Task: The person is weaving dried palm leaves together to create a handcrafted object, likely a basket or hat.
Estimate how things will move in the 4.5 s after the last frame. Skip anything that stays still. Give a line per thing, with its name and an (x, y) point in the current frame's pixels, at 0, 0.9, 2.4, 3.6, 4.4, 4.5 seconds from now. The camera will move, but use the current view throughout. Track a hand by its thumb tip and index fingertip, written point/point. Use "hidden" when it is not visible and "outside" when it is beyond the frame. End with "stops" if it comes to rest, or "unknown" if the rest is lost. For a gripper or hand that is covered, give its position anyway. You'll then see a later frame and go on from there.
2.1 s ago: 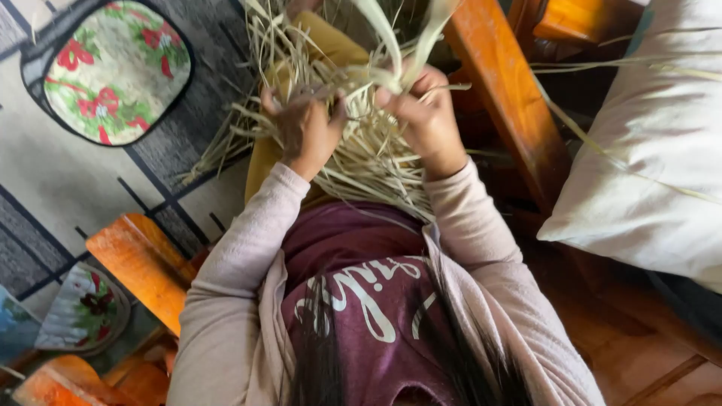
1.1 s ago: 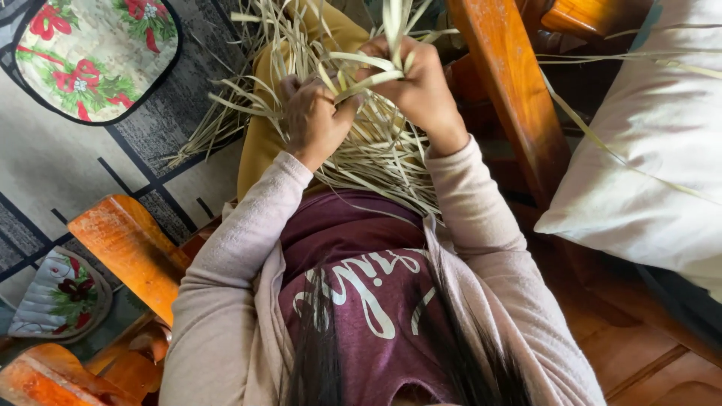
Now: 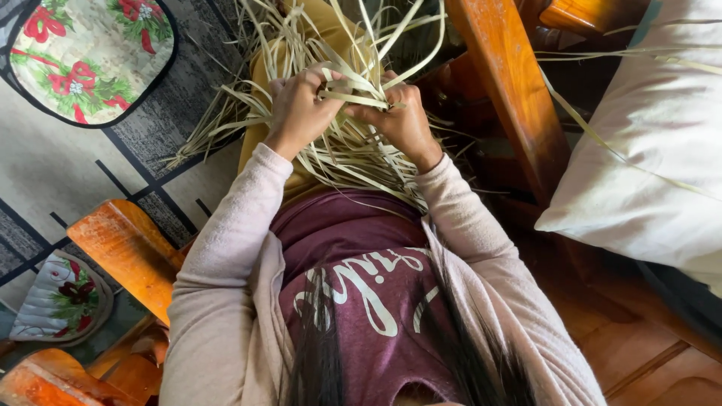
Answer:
partly woven palm leaf piece: (350, 122) (346, 117) (361, 118) (357, 122) (340, 114) (334, 116)
left hand: (347, 86)/(346, 84) (369, 86)/(363, 69) (366, 83)/(354, 75) (360, 63)/(357, 74) outside outside/(222, 9)
right hand: (348, 114)/(360, 109) (367, 104)/(371, 102) (371, 92)/(378, 81) (480, 153)/(462, 39) (421, 150)/(415, 134) (442, 147)/(440, 133)

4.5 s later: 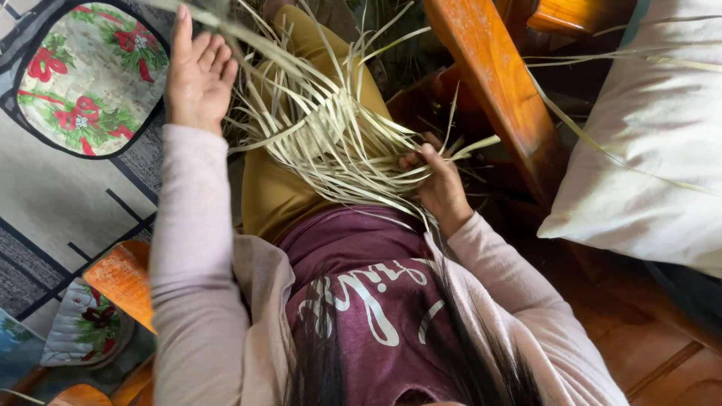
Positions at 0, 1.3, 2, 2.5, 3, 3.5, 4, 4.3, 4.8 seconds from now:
partly woven palm leaf piece: (322, 126) (315, 125) (310, 121) (314, 126) (324, 113) (329, 114) (346, 106) (352, 99) (333, 102)
left hand: (180, 21)/(205, 32) (283, 145)/(284, 139) (288, 148)/(285, 140) (295, 146)/(285, 148) (292, 136)/(294, 126) (299, 133)/(294, 137) (316, 138)/(306, 146) (316, 118)/(308, 145) (294, 124)/(294, 138)
right hand: (430, 149)/(428, 135) (296, 152)/(305, 164) (291, 141)/(294, 143) (295, 119)/(297, 121) (298, 148)/(292, 139) (304, 136)/(314, 134) (308, 125)/(317, 132) (298, 141)/(299, 128) (298, 121)/(303, 110)

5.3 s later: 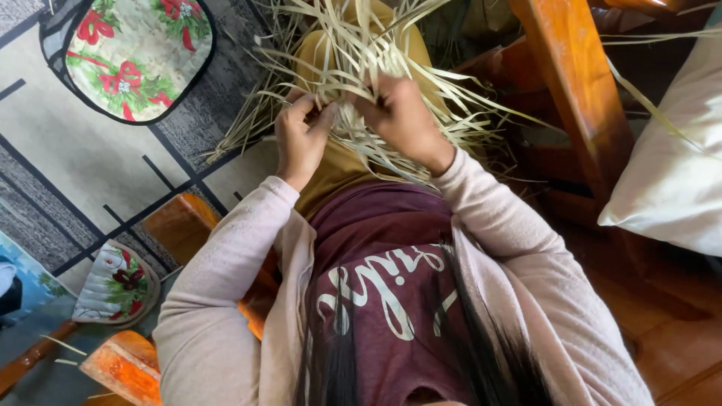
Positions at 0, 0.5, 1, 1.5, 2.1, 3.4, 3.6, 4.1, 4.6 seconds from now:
left hand: (340, 105)/(332, 109) (352, 111)/(341, 109) (345, 109)/(342, 92) (338, 106)/(329, 112) (335, 104)/(332, 108) (354, 101)/(356, 75) (335, 92)/(340, 101) (339, 92)/(340, 94) (362, 92)/(358, 91)
right hand: (351, 102)/(351, 102) (349, 104)/(357, 112) (343, 95)/(355, 97) (327, 125)/(335, 122) (345, 107)/(355, 126) (352, 91)/(345, 79) (356, 116)/(350, 98) (367, 115)/(380, 110) (362, 92)/(362, 94)

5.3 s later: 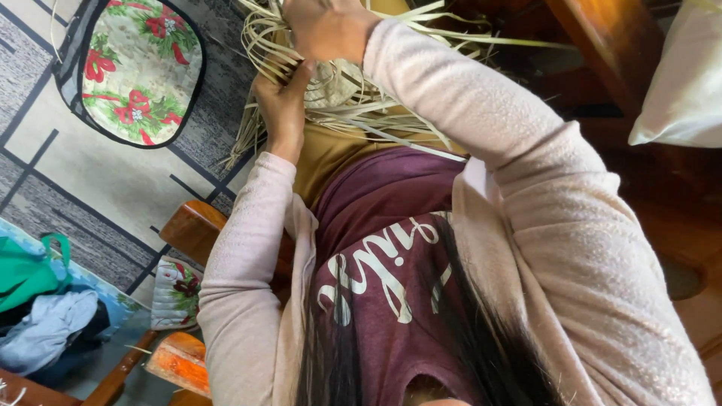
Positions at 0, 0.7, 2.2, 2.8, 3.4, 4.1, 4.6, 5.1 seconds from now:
partly woven palm leaf piece: (329, 81) (330, 70) (350, 82) (346, 60) (337, 44) (384, 23) (351, 39) (305, 25)
left hand: (314, 65)/(307, 65) (303, 55)/(317, 61) (319, 44)/(325, 24) (312, 18)/(304, 1) outside outside (378, 18)/outside (362, 16)/outside
right hand: (305, 52)/(310, 47) (332, 68)/(326, 55) (332, 83)/(339, 30) (375, 77)/(387, 15) (388, 89)/(403, 36) (433, 39)/(448, 92) (392, 8)/outside outside

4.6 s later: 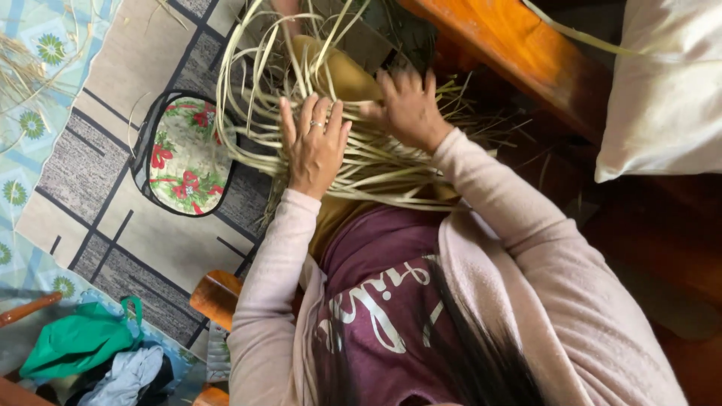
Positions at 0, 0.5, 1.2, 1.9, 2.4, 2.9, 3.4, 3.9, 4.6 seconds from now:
partly woven palm leaf piece: (333, 138) (303, 130) (297, 132) (290, 167) (297, 162) (309, 115) (281, 114) (271, 131) (245, 174)
long dried palm leaf strips: hidden hidden hidden (384, 27) (352, 10) outside outside (127, 26) (164, 78)
left hand: (350, 121)/(339, 101) (341, 119)/(330, 105) (338, 108)/(333, 101) (336, 140)/(338, 144) (346, 137)/(344, 140) (350, 94)/(349, 75) (226, 26)/(252, 3) (134, 41)/(158, 49) (102, 10)/outside
right hand: (360, 111)/(382, 69) (347, 72)/(351, 70) (368, 63)/(370, 68) (377, 44)/(387, 34) (350, 37)/(354, 30) outside (221, 25)/(224, 40) (300, 163)/(308, 160) (332, 207)/(343, 202)

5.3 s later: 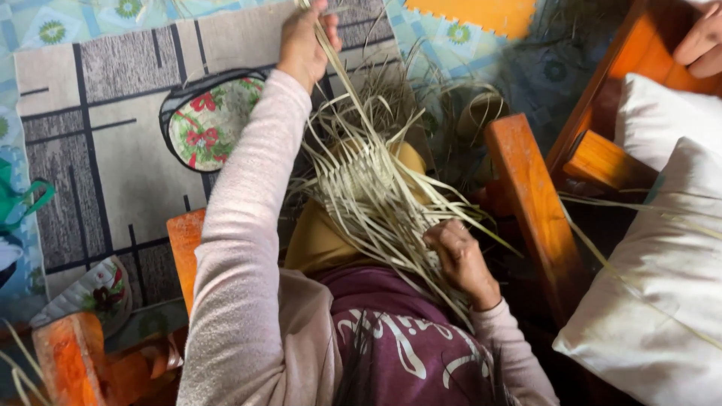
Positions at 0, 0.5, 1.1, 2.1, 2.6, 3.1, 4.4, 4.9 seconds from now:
partly woven palm leaf piece: (359, 186) (351, 167) (340, 169) (342, 164) (349, 167) (354, 170) (362, 184) (389, 189)
long dried palm leaf strips: (344, 79) (380, 121) (333, 151) hidden hidden hidden hidden hidden
right hand: (429, 243)/(427, 239) (406, 145)/(402, 146) (349, 144)/(348, 144) (344, 143)/(341, 141) (351, 146)/(346, 145) (353, 142)/(348, 146) (363, 179)/(366, 177) (382, 168)/(391, 160)

